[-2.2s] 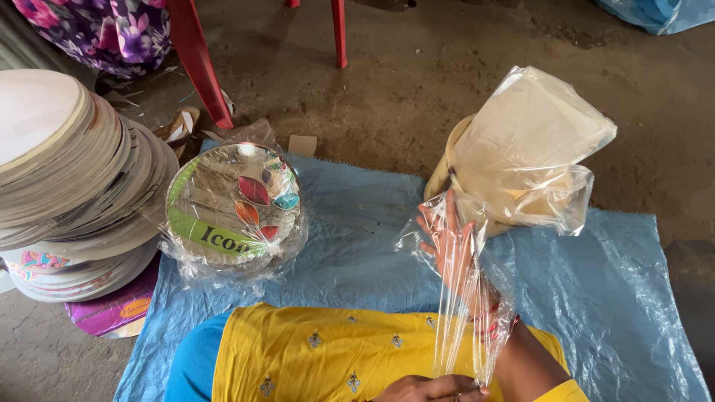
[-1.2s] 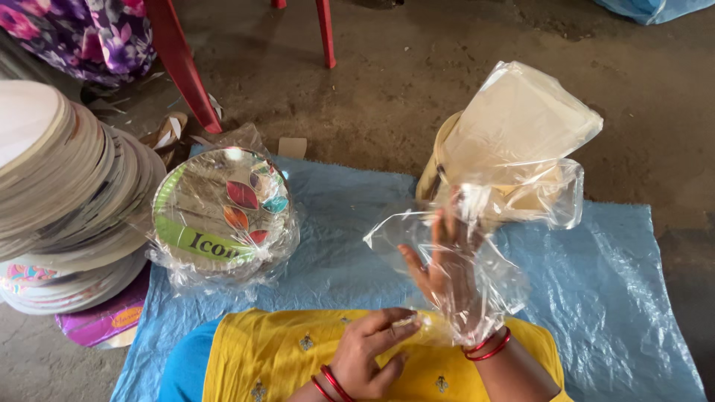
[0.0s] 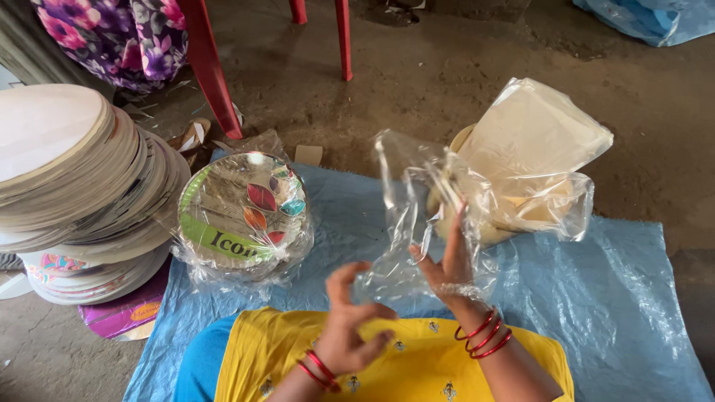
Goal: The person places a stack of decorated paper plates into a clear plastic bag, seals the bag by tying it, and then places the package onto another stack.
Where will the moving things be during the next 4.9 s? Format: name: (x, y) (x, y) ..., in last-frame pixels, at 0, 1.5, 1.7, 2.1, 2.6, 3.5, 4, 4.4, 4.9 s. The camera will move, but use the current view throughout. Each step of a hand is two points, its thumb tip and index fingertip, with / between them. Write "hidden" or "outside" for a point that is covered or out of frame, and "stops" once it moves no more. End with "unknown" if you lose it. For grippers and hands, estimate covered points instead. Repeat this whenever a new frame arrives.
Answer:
clear plastic bag: (425, 223) (389, 245) (445, 249) (394, 226) (368, 240) (392, 265) (389, 270) (386, 268) (400, 258)
stack of yellow floral paper plates: hidden hidden hidden hidden hidden hidden (332, 17) (398, 61) (491, 276)
left hand: (386, 337)/(389, 318) (388, 326)/(406, 317) (389, 309)/(393, 303) (375, 298)/(363, 265) (379, 303)/(377, 283) (380, 301)/(380, 280) (378, 306)/(371, 269) (364, 290)/(362, 267) (375, 287)/(374, 242)
right hand: (410, 253)/(462, 205) (380, 295)/(377, 235) (418, 283)/(454, 279) (399, 317)/(392, 309) (392, 311)/(381, 289) (403, 233)/(420, 206) (335, 100)/(286, 70) (430, 145)/(461, 131) (546, 335)/(587, 273)

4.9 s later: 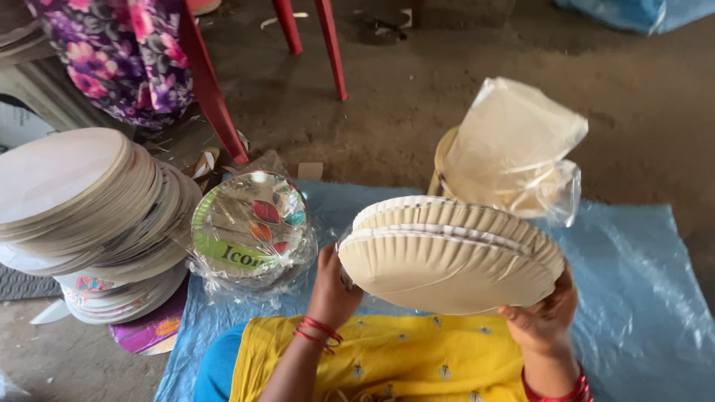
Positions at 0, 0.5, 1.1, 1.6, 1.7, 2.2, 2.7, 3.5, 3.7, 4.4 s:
clear plastic bag: (374, 253) (383, 237) (380, 273) (395, 267) (398, 267) (415, 281) (408, 278) (384, 278) (393, 275) (373, 276)
stack of yellow floral paper plates: (449, 257) (435, 288) (384, 284) (396, 277) (401, 275) (420, 278) (406, 278) (386, 282) (396, 280) (375, 280)
left hand: (357, 284)/(351, 242) (338, 294)/(366, 248) (384, 285)/(379, 232) (358, 294)/(346, 254) (349, 311)/(348, 300) (333, 335)/(366, 320) (312, 308)/(315, 303) (408, 260)/(407, 260) (408, 276)/(408, 277) (392, 310)/(391, 303)
right hand: (501, 304)/(535, 243) (488, 318)/(504, 277) (417, 305)/(414, 273) (455, 266)/(446, 262) (455, 259)/(452, 257) (471, 270)/(474, 269) (495, 269)/(497, 267) (420, 290)/(410, 289) (427, 272)/(423, 272) (397, 290)/(394, 275)

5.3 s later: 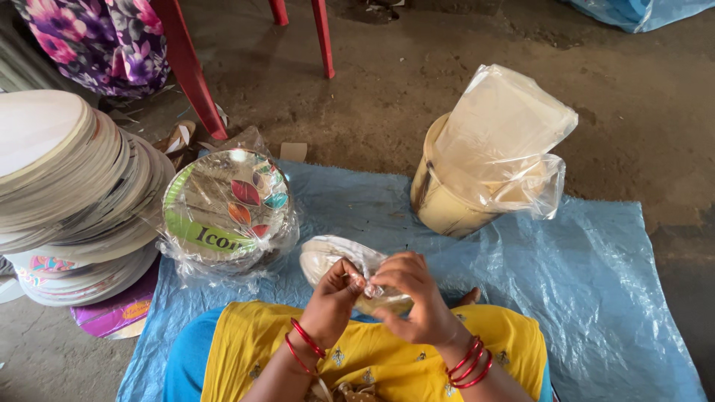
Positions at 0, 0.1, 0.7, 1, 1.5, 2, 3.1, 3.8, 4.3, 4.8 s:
clear plastic bag: (352, 271) (347, 275) (334, 293) (329, 311) (333, 306) (334, 307) (352, 276) (354, 268) (354, 267) (351, 263)
stack of yellow floral paper plates: (354, 274) (347, 277) (334, 295) (331, 310) (339, 305) (339, 303) (352, 276) (354, 271) (354, 269) (351, 265)
left hand: (364, 289)/(359, 283) (370, 287)/(365, 286) (316, 311)/(317, 303) (312, 340)/(328, 318) (332, 352)/(341, 351) (314, 350)/(316, 350) (353, 247)/(358, 255) (345, 275)/(345, 270) (351, 267)/(358, 273) (341, 266)/(347, 263)
right hand: (379, 305)/(377, 279) (370, 302)/(373, 283) (368, 281)/(366, 282) (363, 323)/(353, 314) (336, 365)/(342, 360) (330, 321)/(329, 310) (367, 263)/(353, 242) (356, 269)/(356, 262) (362, 263)/(362, 254) (363, 255)/(367, 255)

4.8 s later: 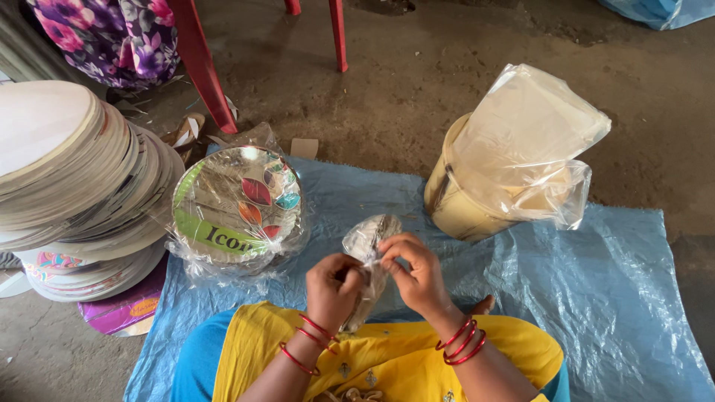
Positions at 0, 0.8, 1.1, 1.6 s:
clear plastic bag: (368, 268) (322, 210) (240, 204) (250, 199)
stack of yellow floral paper plates: (368, 270) (329, 211) (245, 201) (251, 198)
left hand: (357, 270)/(363, 268) (270, 239)/(254, 218) (196, 228)/(164, 219) (281, 219)/(262, 191)
right hand: (381, 261)/(385, 262) (422, 231)/(420, 219) (412, 234)/(409, 225) (381, 249)/(377, 240)

